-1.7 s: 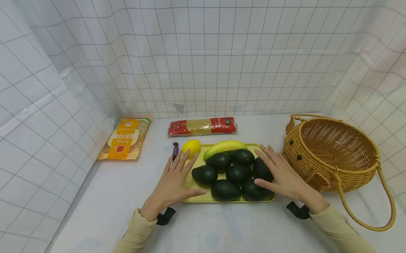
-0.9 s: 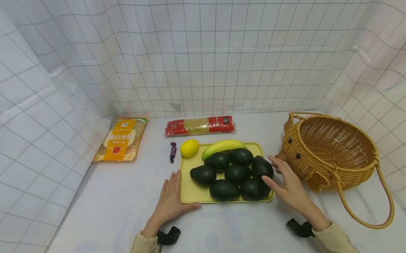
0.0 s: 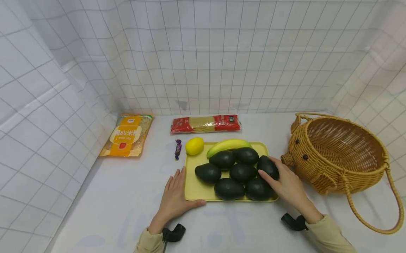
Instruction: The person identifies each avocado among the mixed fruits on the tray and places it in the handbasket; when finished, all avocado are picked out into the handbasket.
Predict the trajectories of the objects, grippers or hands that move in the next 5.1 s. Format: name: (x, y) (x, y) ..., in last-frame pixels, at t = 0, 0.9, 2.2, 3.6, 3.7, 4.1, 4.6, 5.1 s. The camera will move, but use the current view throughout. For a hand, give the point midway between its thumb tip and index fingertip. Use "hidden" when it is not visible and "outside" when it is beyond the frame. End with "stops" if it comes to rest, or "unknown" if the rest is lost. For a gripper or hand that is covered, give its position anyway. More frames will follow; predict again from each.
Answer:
dark green avocado: (268, 168) (268, 168) (275, 156) (335, 139) (336, 139) (345, 137) (345, 139) (341, 141)
right hand: (258, 164) (257, 163) (264, 155) (324, 138) (326, 138) (337, 135) (334, 136) (330, 138)

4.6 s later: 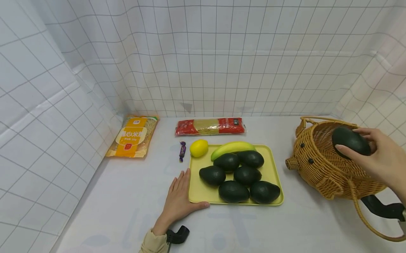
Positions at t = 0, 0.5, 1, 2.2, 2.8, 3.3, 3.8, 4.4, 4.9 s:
right hand: (340, 140) (336, 141) (333, 143) (299, 165) (266, 181) (254, 190) (252, 194) (252, 192) (254, 189)

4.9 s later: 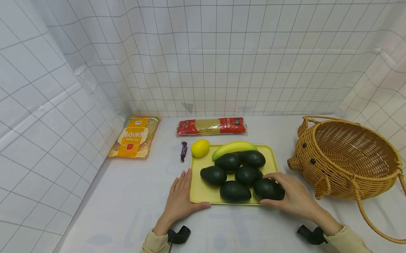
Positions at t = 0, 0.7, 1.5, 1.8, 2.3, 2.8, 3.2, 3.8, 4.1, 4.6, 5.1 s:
dark green avocado: (269, 190) (274, 177) (298, 153) (310, 147) (334, 139) (345, 139) (348, 141) (347, 146) (347, 148) (338, 147) (329, 146)
right hand: (256, 190) (260, 176) (286, 152) (300, 146) (324, 138) (337, 137) (340, 137) (339, 141) (338, 143) (338, 143) (322, 151)

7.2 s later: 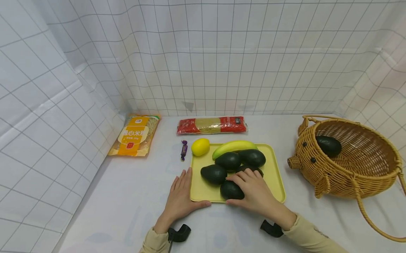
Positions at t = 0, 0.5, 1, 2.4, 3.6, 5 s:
dark green avocado: (235, 190) (236, 191) (236, 191) (243, 176) (297, 147) (348, 145)
right hand: (220, 191) (221, 192) (220, 191) (231, 175) (288, 143) (339, 139)

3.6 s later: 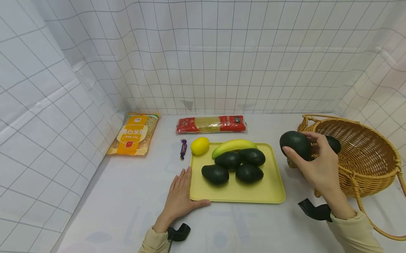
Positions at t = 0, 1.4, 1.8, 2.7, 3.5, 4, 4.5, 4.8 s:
dark green avocado: (296, 146) (347, 144) (350, 145) (350, 148) hidden hidden hidden hidden
right hand: (288, 142) (338, 138) (340, 138) (339, 142) (317, 149) (275, 156) (245, 164) (239, 170)

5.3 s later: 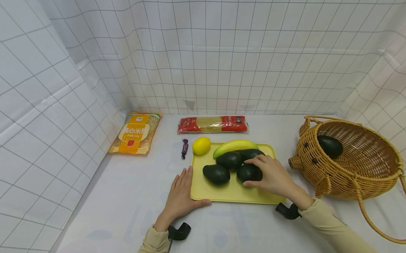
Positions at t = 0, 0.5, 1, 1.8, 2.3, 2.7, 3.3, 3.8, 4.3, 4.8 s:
dark green avocado: (250, 174) (249, 175) (249, 177) (257, 169) (284, 146) (316, 134) (355, 135) (357, 141) (355, 145) (353, 149)
right hand: (238, 174) (237, 176) (237, 178) (244, 168) (272, 145) (306, 130) (347, 129) (347, 134) (345, 138) (342, 140)

